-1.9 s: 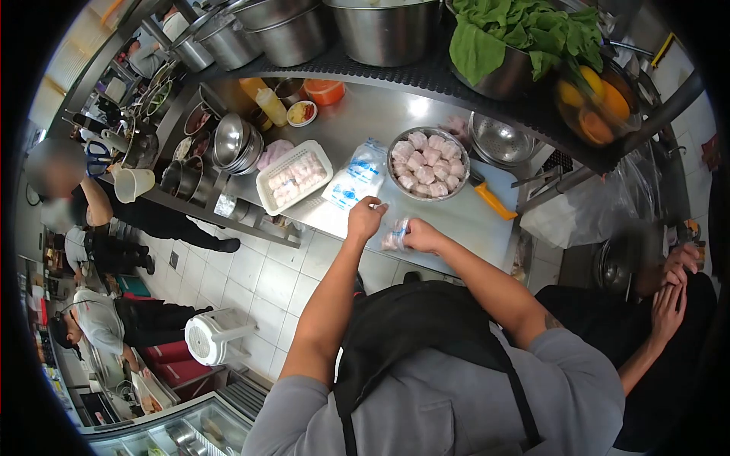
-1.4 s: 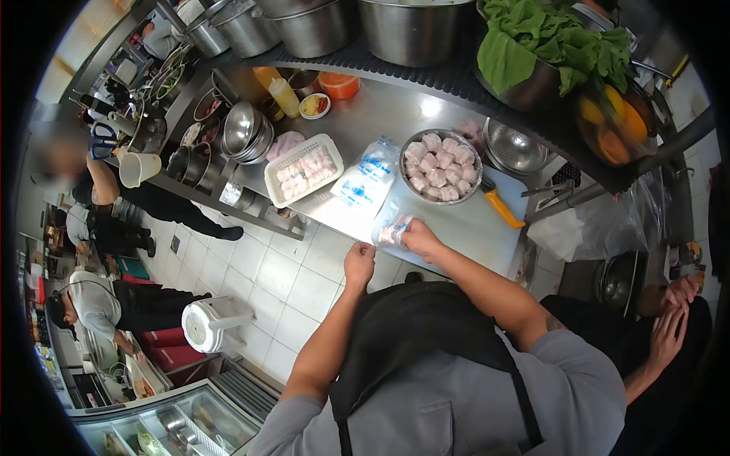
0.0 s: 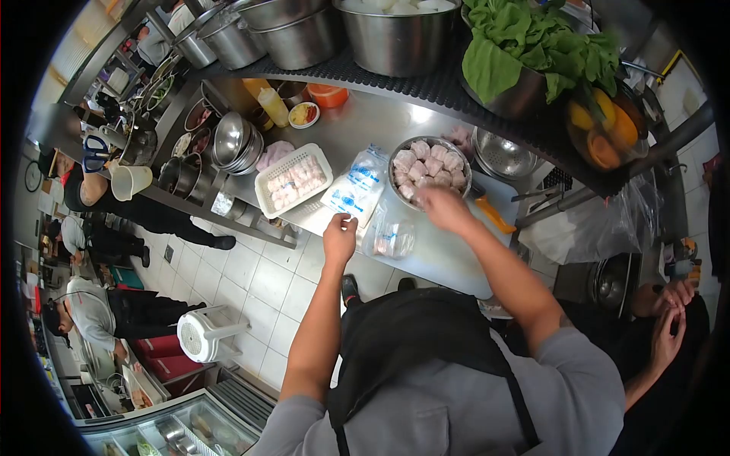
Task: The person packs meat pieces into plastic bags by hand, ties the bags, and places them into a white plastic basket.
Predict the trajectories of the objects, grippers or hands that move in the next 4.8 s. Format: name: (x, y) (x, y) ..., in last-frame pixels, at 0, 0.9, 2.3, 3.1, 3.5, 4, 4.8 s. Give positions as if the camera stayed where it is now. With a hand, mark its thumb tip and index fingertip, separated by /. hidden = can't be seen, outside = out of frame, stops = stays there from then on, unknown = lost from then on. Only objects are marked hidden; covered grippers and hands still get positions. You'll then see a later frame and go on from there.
pale pink meat piece: hidden (407, 164) (426, 233) hidden hidden (387, 233) hidden
left hand: (356, 219)/(349, 217) (317, 272)/(318, 271) (373, 224)/(364, 220) (405, 231)/(401, 229) (380, 234)/(368, 227) (371, 242)/(361, 231) (316, 272)/(312, 268)
right hand: (425, 203)/(419, 196) (415, 173)/(409, 152) (428, 240)/(427, 228) (393, 239)/(391, 228) (386, 234)/(383, 224) (395, 231)/(391, 222) (421, 150)/(428, 144)

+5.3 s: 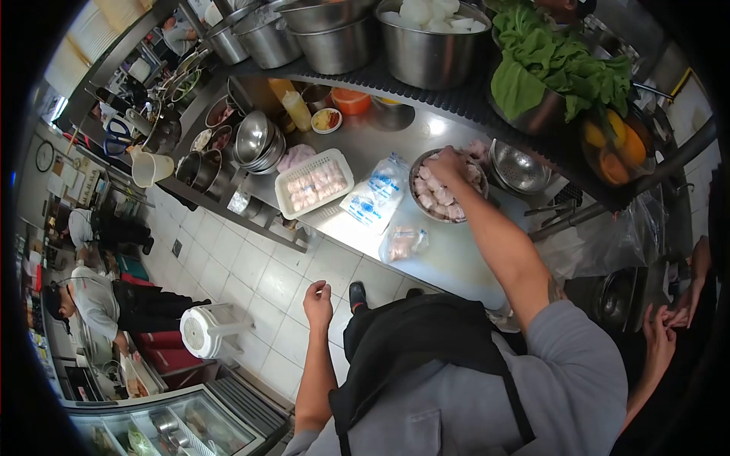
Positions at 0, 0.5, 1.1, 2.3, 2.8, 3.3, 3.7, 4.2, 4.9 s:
clear plastic bag with blue print: (404, 243) (404, 243) (409, 244) (405, 235) (401, 232) (401, 235) (419, 246) (411, 243) (413, 243)
pale pink meat piece: hidden (457, 214) (419, 229) (406, 227) (405, 223) hidden hidden hidden hidden
left hand: (327, 287)/(324, 283) (378, 249)/(373, 243) (415, 219)/(407, 217) (394, 215)/(388, 212) (380, 201)/(376, 203) (436, 251)/(437, 241) (387, 220)/(382, 226) (388, 221)/(382, 224) (423, 225)/(421, 223)
right hand: (430, 163)/(445, 152) (462, 209)/(462, 199) (415, 239)/(419, 223) (405, 229)/(409, 218) (410, 228)/(412, 221) (419, 244)/(417, 227) (427, 249)/(427, 242) (417, 246)/(415, 239) (421, 244)/(417, 240)

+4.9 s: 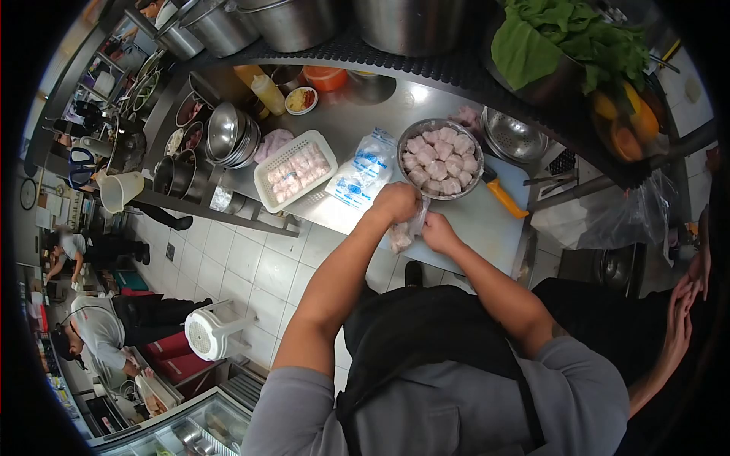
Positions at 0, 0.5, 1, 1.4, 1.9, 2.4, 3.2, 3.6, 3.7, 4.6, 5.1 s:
clear plastic bag with blue print: (408, 226) (402, 224) (402, 228) (410, 224) (419, 227) (419, 227) (419, 227) (419, 227) (419, 227) (400, 229) (389, 227)
pale pink meat piece: hidden hidden hidden hidden hidden (418, 148) (426, 176) (456, 211) (460, 219) (409, 223) hidden
left hand: (417, 204)/(415, 202) (407, 179)/(403, 181) (389, 224)/(374, 215) (393, 221)/(383, 205) (375, 249)/(368, 238) (335, 266)/(329, 259) (415, 196)/(399, 176) (428, 201)/(416, 194) (421, 201)/(408, 197) (434, 238)/(429, 239) (431, 218)/(417, 211)
right hand: (417, 225)/(411, 220) (417, 223)/(402, 213) (409, 240)/(404, 227) (422, 239)/(426, 238) (432, 159)/(428, 143) (427, 167)/(426, 150) (430, 170)/(421, 164) (455, 220)/(451, 210) (458, 228)/(456, 218) (424, 227)/(416, 219) (426, 240)/(422, 230)

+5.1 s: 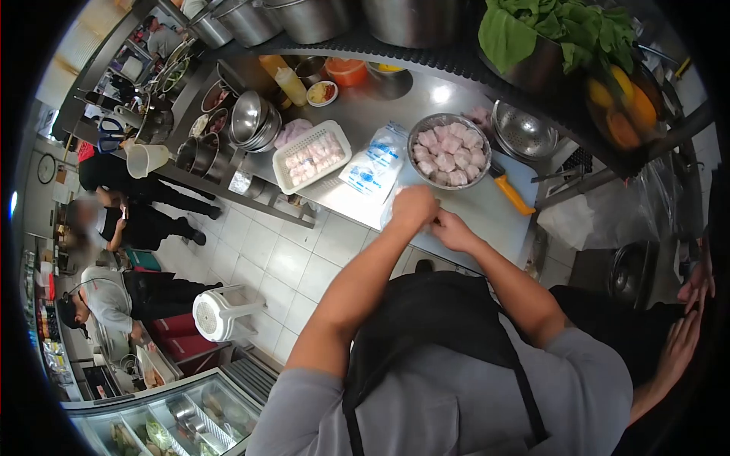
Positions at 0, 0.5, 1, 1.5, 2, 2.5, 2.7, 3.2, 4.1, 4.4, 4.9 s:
clear plastic bag with blue print: (394, 209) (406, 208) (418, 217) (417, 220) (422, 219) (423, 221) (422, 220) (423, 219) (416, 227) (416, 226) (409, 234)
left hand: (435, 205)/(423, 198) (456, 208)/(455, 205) (434, 244)/(421, 242) (392, 237)/(385, 223) (387, 227)/(381, 217) (433, 263)/(417, 253) (423, 254)/(415, 256) (415, 246)/(400, 245) (401, 225)/(384, 223) (397, 226)/(380, 223) (357, 244)/(351, 241)
right hand: (431, 227)/(428, 218) (422, 230)/(417, 218) (427, 225)/(422, 222) (420, 235)/(424, 231) (409, 238)/(421, 230) (415, 238)/(419, 233) (415, 237)/(416, 234) (436, 245)/(434, 240) (432, 173)/(421, 164) (432, 171)/(425, 160) (428, 159)/(429, 142)

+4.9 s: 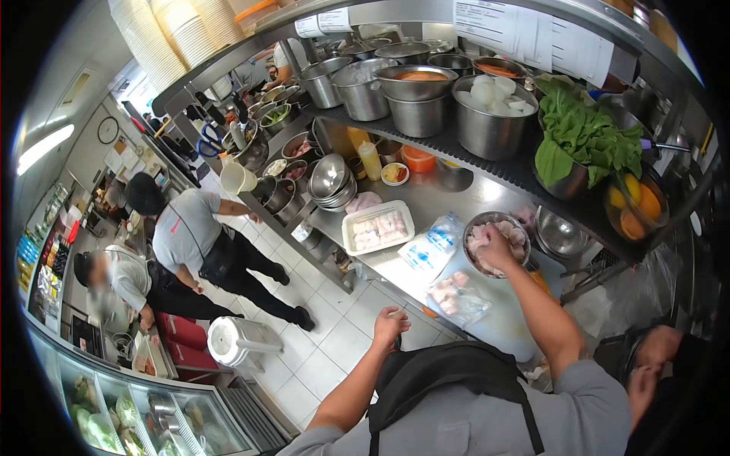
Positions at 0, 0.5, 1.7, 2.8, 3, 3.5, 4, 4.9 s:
clear plastic bag with blue print: (457, 299) (457, 299) (440, 296) (465, 294) (470, 294) (478, 290) (484, 294) (484, 294)
pale pink meat piece: (481, 234) (471, 279) hidden hidden hidden hidden hidden hidden
left hand: (404, 310)/(398, 308) (472, 276)/(471, 272) (492, 300)/(491, 296) (438, 300)/(433, 294) (439, 299)/(435, 294) (425, 299)/(422, 294) (392, 302)/(391, 299) (443, 279)/(443, 275)
right hand: (479, 248)/(482, 234) (471, 288)/(471, 266) (486, 296)/(480, 290) (471, 304)/(469, 295) (469, 301)/(466, 294) (489, 318)/(486, 312) (514, 242)/(515, 228) (515, 228)/(514, 220)

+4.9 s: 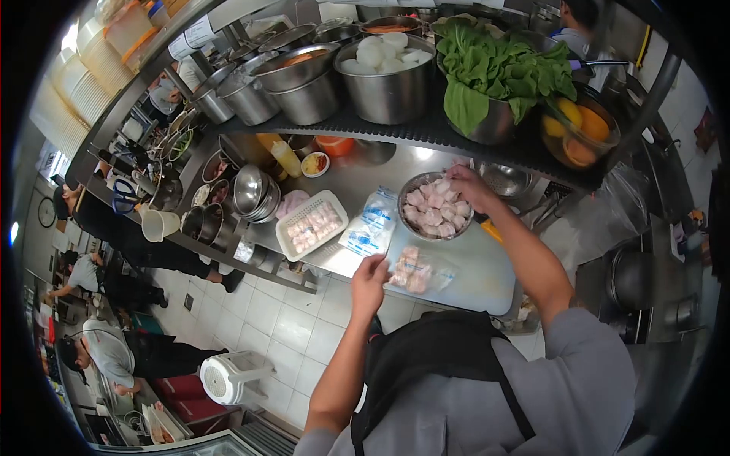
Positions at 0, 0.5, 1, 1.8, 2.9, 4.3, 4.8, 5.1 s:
clear plastic bag with blue print: (419, 272) (419, 272) (427, 260) (420, 261) (407, 264) (426, 277) (425, 297) (437, 297)
pale pink meat piece: (452, 182) (444, 240) (467, 285) hidden hidden hidden hidden hidden
left hand: (386, 262)/(385, 257) (440, 243)/(440, 235) (451, 281)/(441, 273) (457, 268)/(454, 266) (457, 270)/(457, 265) (469, 308)/(472, 304) (457, 317)/(436, 314) (448, 323)/(440, 328)
right hand: (450, 186)/(447, 177) (458, 240)/(454, 224) (474, 286)/(469, 278) (430, 282)/(431, 264) (434, 276)/(435, 266) (483, 283)/(483, 279) (482, 296)/(485, 295) (486, 299)/(489, 298)

